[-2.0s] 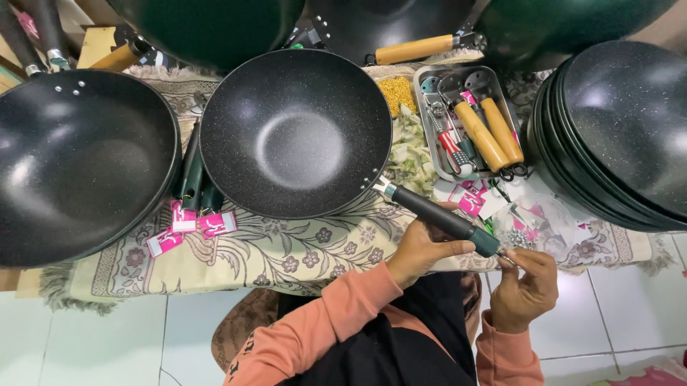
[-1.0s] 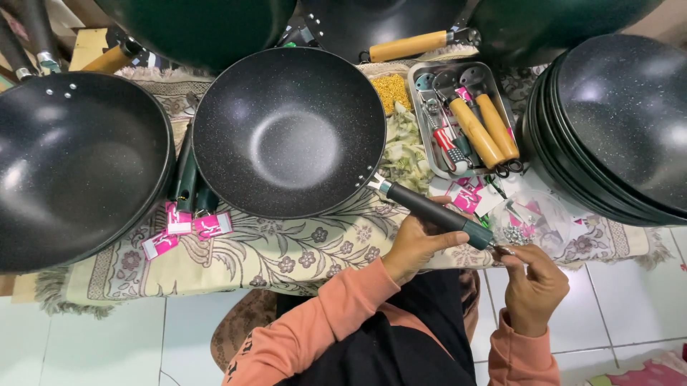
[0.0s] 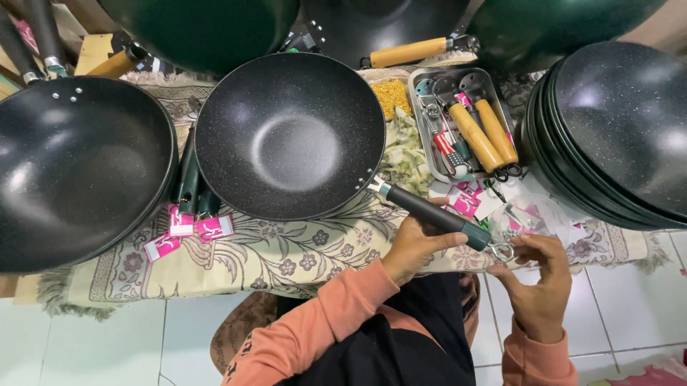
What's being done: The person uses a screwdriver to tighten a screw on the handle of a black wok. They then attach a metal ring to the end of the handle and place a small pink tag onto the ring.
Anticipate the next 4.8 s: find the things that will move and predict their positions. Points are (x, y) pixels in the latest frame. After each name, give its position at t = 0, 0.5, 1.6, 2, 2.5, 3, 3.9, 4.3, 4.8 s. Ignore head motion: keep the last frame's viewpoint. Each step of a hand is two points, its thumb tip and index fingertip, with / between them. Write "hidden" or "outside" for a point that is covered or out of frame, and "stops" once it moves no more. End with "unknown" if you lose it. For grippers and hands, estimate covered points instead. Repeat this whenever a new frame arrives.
right hand: (485, 271)/(524, 240) (481, 260)/(499, 239) (486, 259)/(504, 244) (506, 252)/(506, 237) (489, 258)/(513, 235) (480, 262)/(512, 244) (502, 253)/(514, 236) (504, 253)/(510, 239) (486, 260)/(499, 253)

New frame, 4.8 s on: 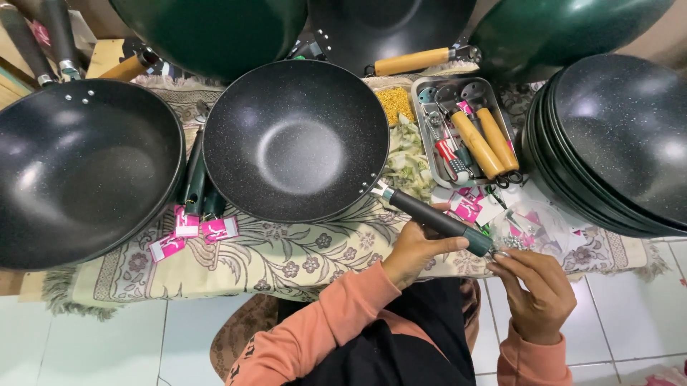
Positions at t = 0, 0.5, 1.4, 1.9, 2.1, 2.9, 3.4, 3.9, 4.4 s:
left hand: (460, 248)/(451, 207) (459, 248)/(450, 207) (463, 248)/(460, 222) stops
right hand: (487, 266)/(500, 259) (491, 265)/(498, 252) (485, 267)/(515, 244) (517, 251)/(491, 255) (489, 265)/(508, 251) (501, 255)/(494, 263) (483, 261)/(502, 246) (491, 259)/(498, 246) (507, 246)/(491, 260)

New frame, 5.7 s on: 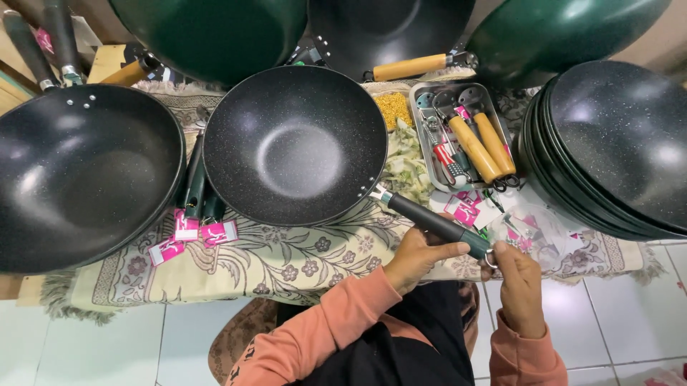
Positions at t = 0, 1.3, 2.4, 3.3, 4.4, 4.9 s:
left hand: (460, 251)/(456, 220) (446, 240)/(445, 231) (463, 255)/(464, 242) stops
right hand: (502, 246)/(486, 262) (486, 255)/(488, 256) (505, 244)/(483, 267) (506, 241)/(487, 263) (481, 258)/(493, 249) (485, 258)/(497, 249)

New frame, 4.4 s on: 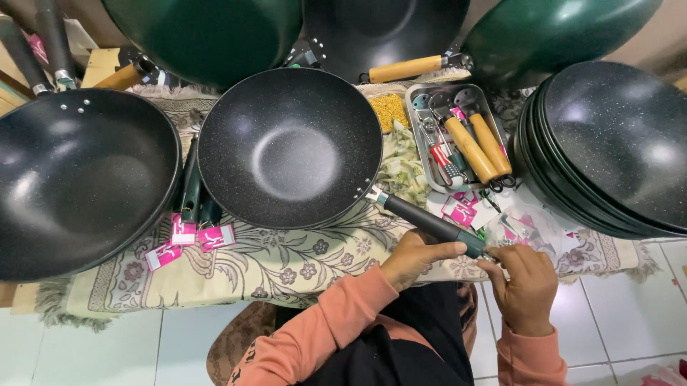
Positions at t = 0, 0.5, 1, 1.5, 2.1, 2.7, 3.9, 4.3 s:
metal hanging ring: (488, 254) (490, 255) (488, 255) (487, 255) (483, 263) (481, 261) (474, 273) (474, 273)
left hand: (458, 249)/(456, 243) (458, 251)/(457, 243) (457, 251)/(457, 243) (455, 252)/(456, 245) (337, 207)/(367, 209) (327, 216)/(340, 210) (405, 173)/(405, 169) (399, 174)/(394, 150)
right hand: (477, 259)/(490, 249) (482, 259)/(494, 249) (475, 260)/(493, 247) (480, 256)/(487, 253) (479, 263)/(470, 239) (473, 263)/(463, 240) (407, 156)/(403, 145) (386, 127)/(383, 121)

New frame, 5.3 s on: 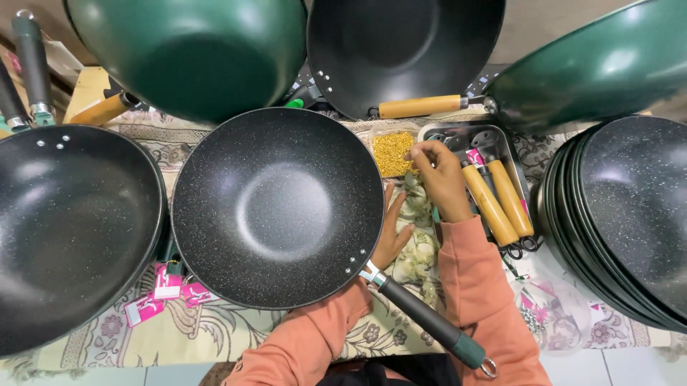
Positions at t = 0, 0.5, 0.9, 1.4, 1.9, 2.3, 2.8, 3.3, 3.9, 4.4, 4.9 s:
small pink tag: hidden hidden hidden hidden hidden hidden (465, 285) (411, 332) (400, 330) (408, 330) (420, 317)
thin gold tie: (412, 161) (436, 179) (486, 243) (488, 292) hidden hidden hidden hidden hidden hidden hidden
left hand: (413, 223)/(405, 195) (411, 223)/(405, 198) (407, 256)/(401, 220) (416, 287)/(422, 252) (413, 319)/(405, 293) (405, 317)/(400, 310) (402, 316)/(395, 309) (422, 344)/(409, 320) (395, 326)/(402, 317) (407, 327)/(407, 325) (417, 300)/(413, 307)
right hand: (414, 151)/(411, 150) (446, 181)/(442, 177) (497, 248)/(492, 241) (495, 294)/(491, 288) (449, 294)/(455, 279) (450, 280)/(452, 269) (481, 281)/(473, 273) (424, 333)/(423, 321) (431, 324)/(441, 318) (455, 329)/(452, 313) (469, 339)/(467, 341)

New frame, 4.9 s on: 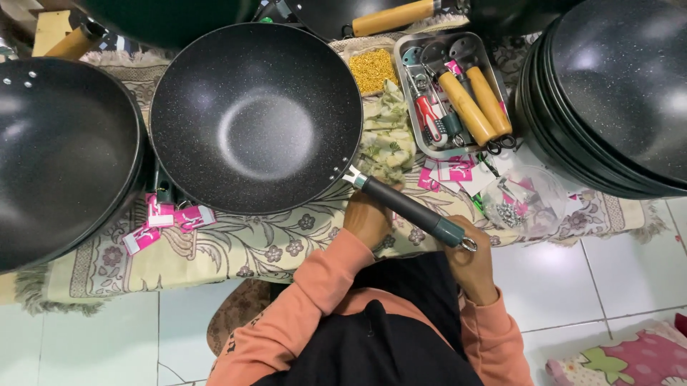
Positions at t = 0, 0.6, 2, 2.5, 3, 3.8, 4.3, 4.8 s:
metal hanging ring: (469, 244) (471, 245) (481, 243) (492, 244) (490, 247) (458, 215) stops
small pink tag: (393, 218) (378, 237) hidden hidden hidden hidden hidden (344, 239)
thin gold tie: hidden (433, 262) (434, 284) (434, 283) (427, 285) (322, 255) (359, 216) (355, 201)
left hand: (390, 202)/(387, 210) (372, 233)/(387, 230) (459, 249)/(461, 261) (457, 249)/(457, 264) (462, 249)/(459, 263) (329, 227)/(336, 220) (360, 213)/(365, 207) (348, 210)/(355, 193)
right hand: (438, 231)/(436, 233) (447, 266)/(448, 254) (479, 259)/(481, 241) (469, 253)/(470, 239) (478, 240)/(474, 236) (417, 236)/(412, 208) (366, 218)/(357, 203) (379, 200)/(372, 194)

